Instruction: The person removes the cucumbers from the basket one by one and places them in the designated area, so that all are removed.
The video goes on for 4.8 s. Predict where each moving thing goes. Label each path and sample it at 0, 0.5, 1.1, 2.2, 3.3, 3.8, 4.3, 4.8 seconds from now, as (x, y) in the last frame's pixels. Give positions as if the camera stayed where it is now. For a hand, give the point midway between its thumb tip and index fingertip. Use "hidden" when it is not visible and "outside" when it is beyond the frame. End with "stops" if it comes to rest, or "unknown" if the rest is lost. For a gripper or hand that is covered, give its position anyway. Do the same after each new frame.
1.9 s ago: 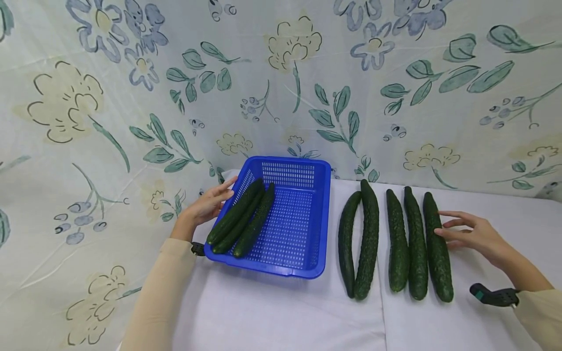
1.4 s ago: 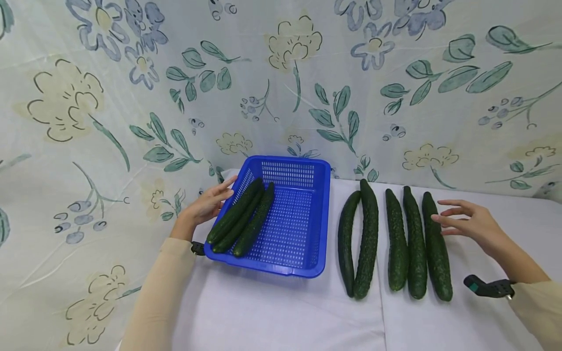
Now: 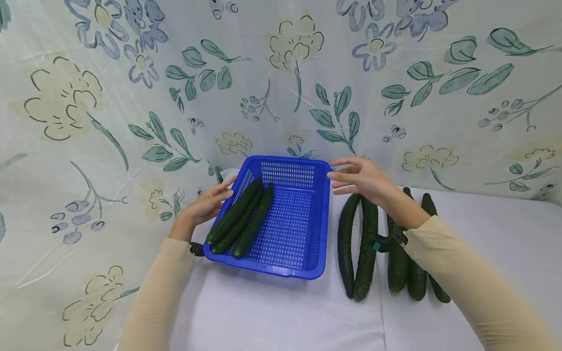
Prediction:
right hand: (335, 170) (295, 178) (272, 190) (261, 206) (261, 208) (263, 206) (264, 205) (270, 201)

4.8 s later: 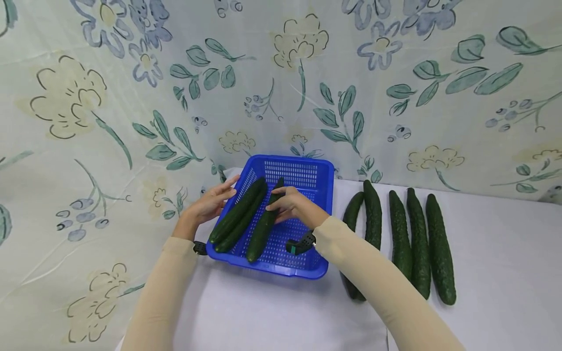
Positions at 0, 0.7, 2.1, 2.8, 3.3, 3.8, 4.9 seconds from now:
dark green cucumber: (267, 219) (279, 217) (333, 221) (377, 225) (395, 232) (413, 237) (449, 243)
right hand: (273, 201) (284, 194) (338, 192) (381, 196) (397, 202) (414, 205) (453, 216)

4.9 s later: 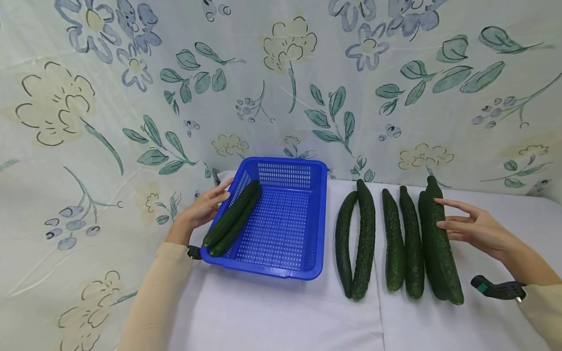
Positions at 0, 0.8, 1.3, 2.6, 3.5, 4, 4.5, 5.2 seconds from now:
dark green cucumber: (441, 239) (453, 245) (458, 248) (455, 250) (455, 250) (456, 257) stops
right hand: (444, 212) (456, 218) (459, 219) (454, 225) (459, 222) (457, 212) (426, 194) (380, 179)

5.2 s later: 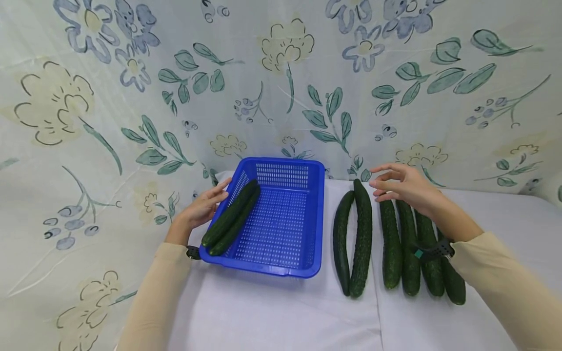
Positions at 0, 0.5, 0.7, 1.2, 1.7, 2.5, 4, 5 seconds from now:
right hand: (377, 178) (335, 177) (322, 178) (292, 184) (273, 186) (247, 193) (239, 197) (243, 196)

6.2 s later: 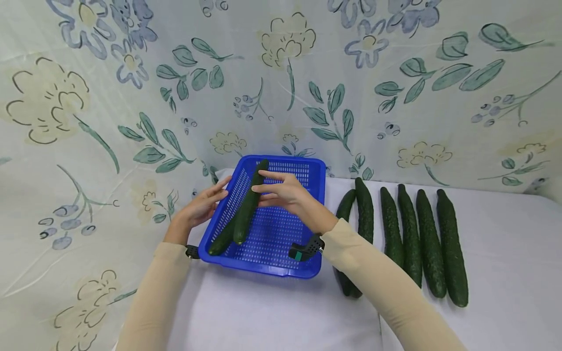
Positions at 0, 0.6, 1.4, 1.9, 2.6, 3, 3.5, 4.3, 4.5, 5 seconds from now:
dark green cucumber: (250, 202) (282, 202) (317, 208) (333, 216) (355, 225) (368, 229) (387, 233) (419, 235) (430, 236) (452, 241)
right hand: (260, 180) (291, 179) (327, 185) (341, 192) (361, 202) (376, 206) (394, 210) (430, 214) (442, 215) (464, 220)

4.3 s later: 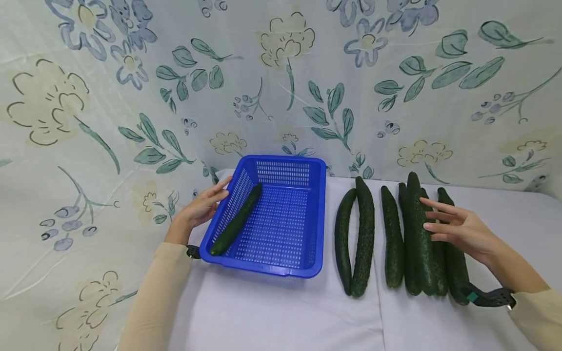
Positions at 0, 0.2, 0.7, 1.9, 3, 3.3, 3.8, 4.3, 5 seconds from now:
dark green cucumber: (420, 233) (432, 234) (453, 240) (481, 246) (478, 250) (478, 250) (480, 252) stops
right hand: (431, 212) (443, 213) (465, 218) (489, 224) (486, 227) (483, 227) (488, 230) (495, 231) (487, 217)

